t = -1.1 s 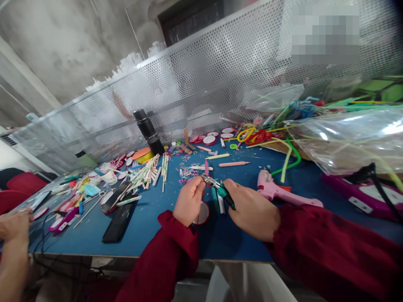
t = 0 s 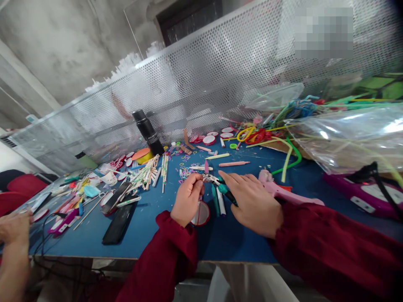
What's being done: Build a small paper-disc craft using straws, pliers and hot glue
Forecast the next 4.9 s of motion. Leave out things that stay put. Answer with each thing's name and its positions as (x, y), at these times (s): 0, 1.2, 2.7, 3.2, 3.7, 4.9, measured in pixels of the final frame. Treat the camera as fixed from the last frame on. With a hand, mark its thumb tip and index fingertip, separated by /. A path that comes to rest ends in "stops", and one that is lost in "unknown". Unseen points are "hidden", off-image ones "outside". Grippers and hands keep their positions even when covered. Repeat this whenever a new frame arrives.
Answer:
right hand: (236, 200)/(219, 173) (236, 201)/(218, 175) (235, 200)/(218, 182) (235, 202)/(224, 193) (237, 196)/(221, 169) (236, 200)/(216, 172)

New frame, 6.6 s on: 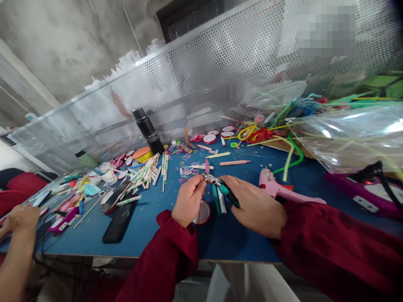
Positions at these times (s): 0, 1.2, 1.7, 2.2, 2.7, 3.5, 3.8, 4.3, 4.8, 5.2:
green-handled cutting pliers: (225, 190) (224, 189) (224, 190) (224, 191) (223, 191) (224, 188) (228, 182) (226, 196) (225, 183) (218, 180)
thin wooden stick: (205, 179) (205, 177) (205, 177) (205, 178) (205, 178) (205, 176) (196, 174) (198, 178) (200, 176) (191, 175)
left hand: (207, 180)/(209, 190) (205, 180)/(206, 189) (205, 181)/(206, 189) (205, 181)/(206, 191) (206, 181)/(207, 190) (205, 180)/(209, 186) (204, 175)/(203, 171) (208, 180)/(209, 180) (214, 174)/(213, 179) (207, 171)/(205, 179)
right hand: (238, 202)/(218, 184) (237, 200)/(217, 174) (237, 203)/(219, 184) (236, 204)/(223, 192) (236, 202)/(225, 192) (238, 200)/(228, 188) (240, 200)/(215, 180) (235, 222)/(206, 196) (229, 193)/(218, 171) (221, 193)/(214, 177)

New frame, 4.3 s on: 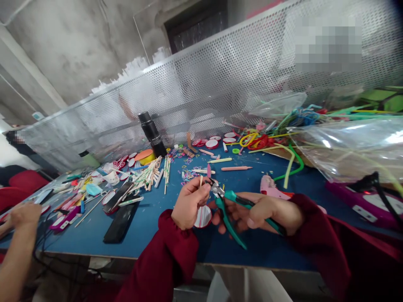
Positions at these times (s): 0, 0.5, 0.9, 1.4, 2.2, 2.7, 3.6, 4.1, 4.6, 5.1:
green-handled cutting pliers: (228, 200) (226, 188) (220, 185) (228, 182) (226, 186) (224, 187) (226, 189) (224, 187) (221, 187) (221, 186)
thin wooden stick: (201, 181) (203, 180) (195, 178) (203, 170) (208, 175) (207, 177) (209, 177) (209, 174) (206, 176) (206, 176)
left hand: (211, 184)/(211, 184) (217, 178)/(215, 183) (210, 175)/(207, 183) (208, 171)/(209, 171) (208, 176)/(211, 182) (207, 177)/(211, 180) (208, 178)/(214, 182) (209, 176)/(213, 183) (204, 178)/(209, 184) (207, 178)/(210, 184)
right hand: (236, 227)/(208, 200) (231, 198)/(220, 175) (223, 197)/(217, 182) (237, 205)/(220, 194) (235, 200)/(223, 191) (237, 202)/(223, 188) (240, 206)/(222, 183) (237, 204)/(227, 192) (234, 203)/(225, 192) (233, 204)/(224, 192)

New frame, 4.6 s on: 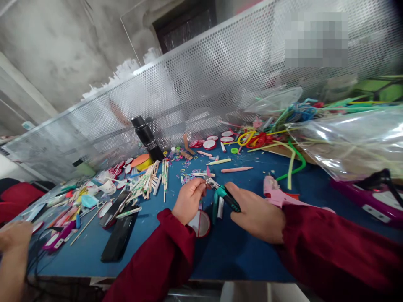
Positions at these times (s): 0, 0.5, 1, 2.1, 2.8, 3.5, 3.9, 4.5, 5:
green-handled cutting pliers: (222, 192) (222, 192) (223, 193) (225, 196) (230, 182) (248, 184) (242, 187) (245, 186) (249, 183)
thin wooden stick: (206, 182) (206, 182) (206, 185) (207, 186) (204, 181) (218, 190) (221, 196) (227, 201) (205, 179)
left hand: (205, 184)/(210, 190) (207, 184)/(211, 190) (209, 185)/(211, 191) (210, 186)/(212, 195) (207, 184)/(207, 183) (219, 193)/(217, 192) (226, 198)/(220, 198) (230, 201)/(227, 203) (204, 178)/(206, 181)
right hand: (238, 210)/(227, 198) (237, 210)/(226, 197) (238, 211)/(229, 202) (239, 220)/(226, 206) (238, 202)/(224, 189) (231, 190)/(233, 185) (225, 193)/(226, 187) (228, 194)/(232, 191) (236, 188)/(232, 179)

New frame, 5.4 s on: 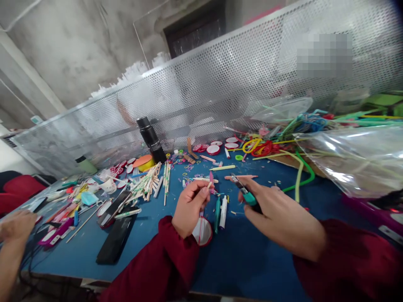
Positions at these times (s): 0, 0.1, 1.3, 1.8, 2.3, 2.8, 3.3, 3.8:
green-handled cutting pliers: (248, 197) (247, 199) (235, 209) stops
thin wooden stick: (208, 185) (208, 186) (216, 194) stops
left hand: (210, 187)/(213, 187) (208, 186)/(212, 187) (219, 196)/(218, 203) stops
right hand: (245, 204)/(232, 182) (249, 204)/(233, 178) (238, 212)/(224, 193) (240, 216)/(228, 203) (239, 215)/(229, 205) (241, 217)/(229, 205) (239, 215)/(230, 205) (238, 214)/(234, 208)

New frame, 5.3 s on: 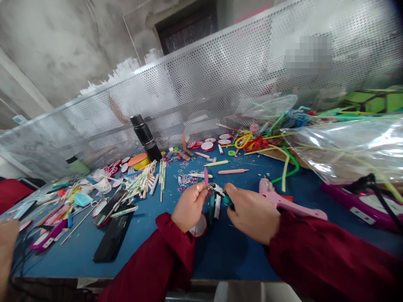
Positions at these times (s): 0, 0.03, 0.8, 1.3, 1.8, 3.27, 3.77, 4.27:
green-handled cutting pliers: (227, 200) (227, 199) (228, 192) (233, 194) stops
thin wooden stick: (208, 188) (205, 189) (174, 187) (176, 197) (179, 206) (175, 207) stops
black thermos flask: (146, 138) (146, 138) (146, 138) (146, 138) (146, 138) hidden outside outside
left hand: (208, 189)/(211, 197) (206, 189)/(209, 198) (172, 191)/(177, 187) (179, 200)/(180, 202) (178, 200)/(178, 196) unknown
right hand: (233, 204)/(229, 199) (234, 203)/(229, 197) (224, 193)/(230, 183) (266, 192)/(259, 191) (292, 232)/(286, 230) (267, 233)/(263, 227) (260, 270)/(248, 252) outside

